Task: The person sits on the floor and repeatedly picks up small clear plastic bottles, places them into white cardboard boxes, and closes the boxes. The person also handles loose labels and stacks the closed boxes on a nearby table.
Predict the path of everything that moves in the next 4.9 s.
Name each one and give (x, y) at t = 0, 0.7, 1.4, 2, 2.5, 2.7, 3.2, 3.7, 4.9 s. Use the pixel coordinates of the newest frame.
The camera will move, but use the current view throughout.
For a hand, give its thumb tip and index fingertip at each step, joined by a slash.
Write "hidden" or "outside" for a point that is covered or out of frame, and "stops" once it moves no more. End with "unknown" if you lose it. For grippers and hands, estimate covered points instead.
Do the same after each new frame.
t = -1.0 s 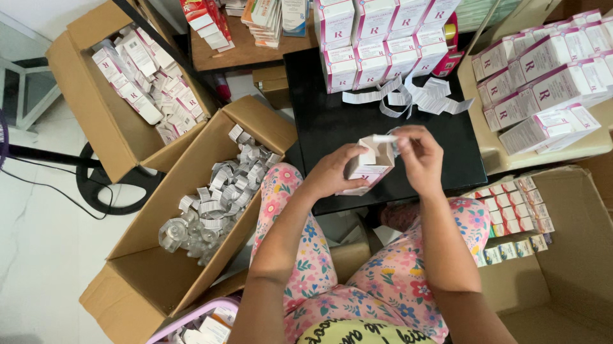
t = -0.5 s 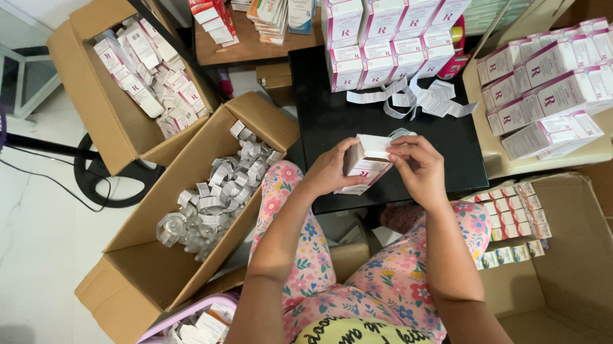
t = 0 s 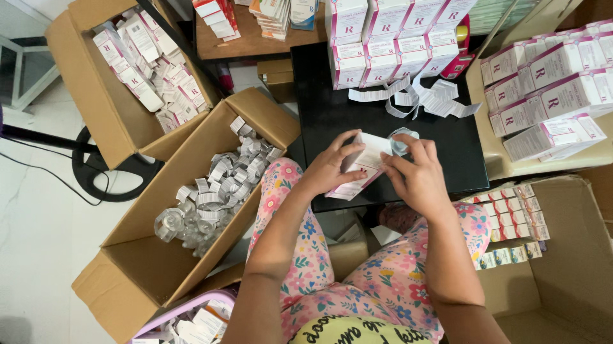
white and pink cardboard box: (360, 166) (348, 160) (358, 136) (356, 135) (351, 131) (354, 133) (357, 132) (351, 141) (353, 148)
left hand: (365, 179)/(363, 144) (333, 136)/(337, 136) (362, 153)/(354, 135) (364, 168)/(370, 144) (361, 151)/(361, 140) (362, 149)/(351, 131) (361, 151)/(341, 126) (363, 161)/(337, 118) (371, 162)/(340, 136)
right hand: (386, 168)/(385, 157) (373, 181)/(373, 143) (356, 156)/(373, 127) (374, 160)/(382, 124) (497, 119)/(566, 125) (462, 109)/(530, 106) (372, 136)/(384, 110) (368, 138)/(363, 138) (390, 147)/(409, 129)

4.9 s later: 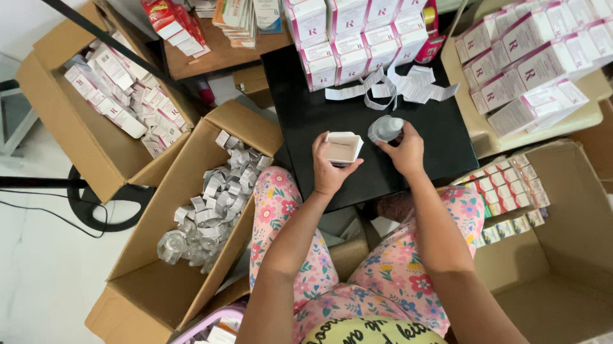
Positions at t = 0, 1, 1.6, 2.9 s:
white and pink cardboard box: (341, 150) (357, 152) (357, 151) (340, 142)
small clear plastic bottle: (386, 130) (387, 133) (366, 189) (365, 181)
left hand: (361, 161)/(327, 140) (368, 178)/(340, 135) (347, 181)/(350, 145) (342, 165)/(340, 163)
right hand: (379, 144)/(395, 125) (387, 156)/(389, 129) (376, 204)/(367, 173) (376, 196)/(365, 170)

